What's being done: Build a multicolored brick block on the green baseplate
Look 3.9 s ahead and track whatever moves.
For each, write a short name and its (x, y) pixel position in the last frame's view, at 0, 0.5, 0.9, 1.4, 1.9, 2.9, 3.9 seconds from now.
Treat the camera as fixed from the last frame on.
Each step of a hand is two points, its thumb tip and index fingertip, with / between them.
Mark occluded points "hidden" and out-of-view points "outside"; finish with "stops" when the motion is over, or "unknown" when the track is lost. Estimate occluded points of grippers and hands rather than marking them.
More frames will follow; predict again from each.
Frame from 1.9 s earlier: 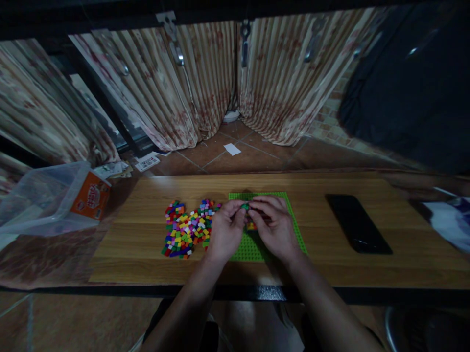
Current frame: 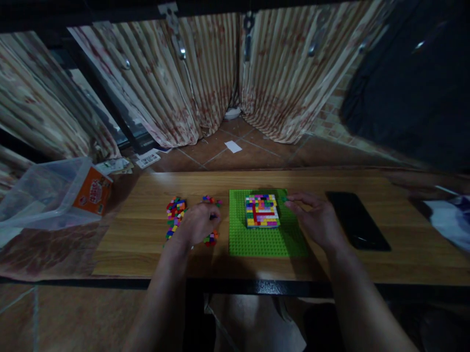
left hand: (215, 218)/(220, 223) (220, 216)/(223, 220) (223, 219)/(224, 223) (224, 220)/(225, 224) (225, 212)/(226, 216) (244, 208)/(248, 208) (243, 205)/(248, 205)
right hand: (287, 202)/(286, 201) (278, 208)/(277, 207) (275, 208)/(276, 206) (274, 206)/(278, 205) (272, 208)/(274, 208) (274, 208)/(276, 208) (254, 207)/(253, 206)

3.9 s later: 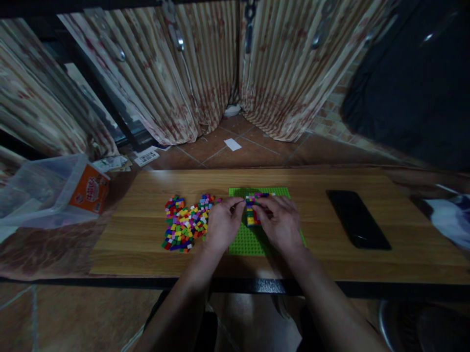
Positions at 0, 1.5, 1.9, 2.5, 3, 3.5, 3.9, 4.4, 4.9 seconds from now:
left hand: (244, 203)/(248, 204) (248, 209)/(249, 203) (246, 207)/(250, 202) (245, 203)/(249, 202) (247, 201)/(250, 202) (247, 200)/(249, 200) (247, 201)/(249, 201) (253, 201)/(250, 199) (253, 200)/(249, 198)

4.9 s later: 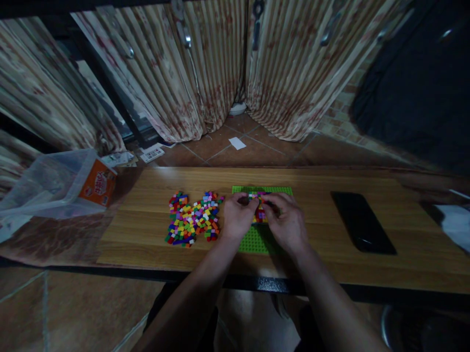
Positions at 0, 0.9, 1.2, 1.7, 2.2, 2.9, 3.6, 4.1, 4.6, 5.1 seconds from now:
left hand: (256, 199)/(253, 197) (204, 186)/(206, 185) (208, 187)/(210, 186) (223, 192)/(224, 190) (239, 202)/(243, 199) (244, 207)/(250, 205) (250, 205)/(253, 201) (251, 203)/(252, 201) (252, 204)/(254, 203) (224, 190)/(228, 190)
right hand: (266, 205)/(259, 200) (222, 237)/(217, 236) (217, 232)/(214, 234) (241, 220)/(234, 217) (258, 203)/(253, 203) (256, 203)/(254, 203) (261, 202)/(257, 200) (260, 202)/(257, 201) (260, 201)/(256, 202) (264, 199)/(259, 199)

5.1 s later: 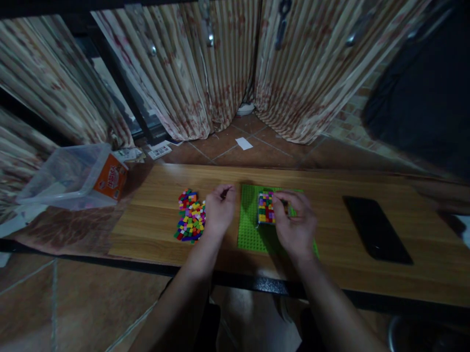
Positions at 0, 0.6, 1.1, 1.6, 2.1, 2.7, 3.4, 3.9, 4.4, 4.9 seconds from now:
small red brick: hidden hidden (219, 232) (274, 202) (267, 201) (269, 205) hidden hidden hidden hidden
left hand: (235, 189)/(238, 188) (219, 186)/(221, 185) (226, 188)/(228, 187) (254, 204)/(259, 202) (258, 207)/(265, 203) (264, 211)/(273, 207) (258, 206)/(260, 197) (260, 209)/(262, 198) (261, 210)/(263, 200) (239, 192)/(242, 187)
right hand: (277, 199)/(271, 198) (220, 244)/(219, 238) (226, 233)/(220, 237) (280, 208)/(273, 201) (275, 206)/(265, 196) (276, 205)/(269, 195) (281, 200)/(283, 193) (276, 202)/(278, 192) (275, 202)/(277, 192) (281, 198)/(282, 190)

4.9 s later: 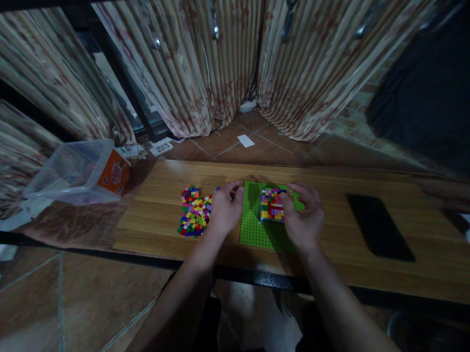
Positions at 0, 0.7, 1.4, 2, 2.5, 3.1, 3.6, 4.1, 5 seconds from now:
small lime green brick: hidden hidden (250, 206) (270, 199) (266, 196) (258, 197) stops
left hand: (241, 188)/(245, 183) (226, 182)/(228, 176) (247, 190)/(249, 196) (274, 203)/(273, 201) (267, 199)/(269, 198) (258, 198)/(262, 196) stops
right hand: (284, 195)/(285, 187) (218, 236)/(219, 236) (256, 210)/(250, 207) (275, 202)/(272, 199) (285, 199)/(279, 197) (283, 201)/(277, 202) (279, 200)/(274, 199) (285, 197)/(286, 188) (282, 200)/(281, 187)

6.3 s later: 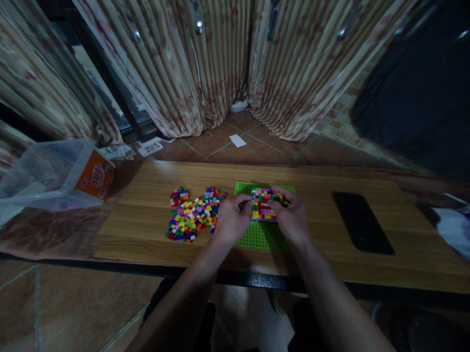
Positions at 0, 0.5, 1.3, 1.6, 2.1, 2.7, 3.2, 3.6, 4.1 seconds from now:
small lime green brick: (252, 200) (250, 198) (258, 199) (262, 198) (276, 199) (271, 201) (273, 198) (278, 195) (278, 194)
left hand: (250, 203)/(256, 199) (248, 200)/(254, 196) (258, 198)/(262, 200) (260, 201)/(264, 199) (252, 200)/(257, 198) (252, 201)/(258, 199) stops
right hand: (270, 200)/(270, 190) (278, 193)/(278, 187) (258, 205)/(253, 197) (267, 203)/(261, 197) (279, 203)/(274, 200) (271, 201)/(270, 197) (271, 202)/(272, 194) (271, 202)/(274, 189) (270, 202)/(274, 189)

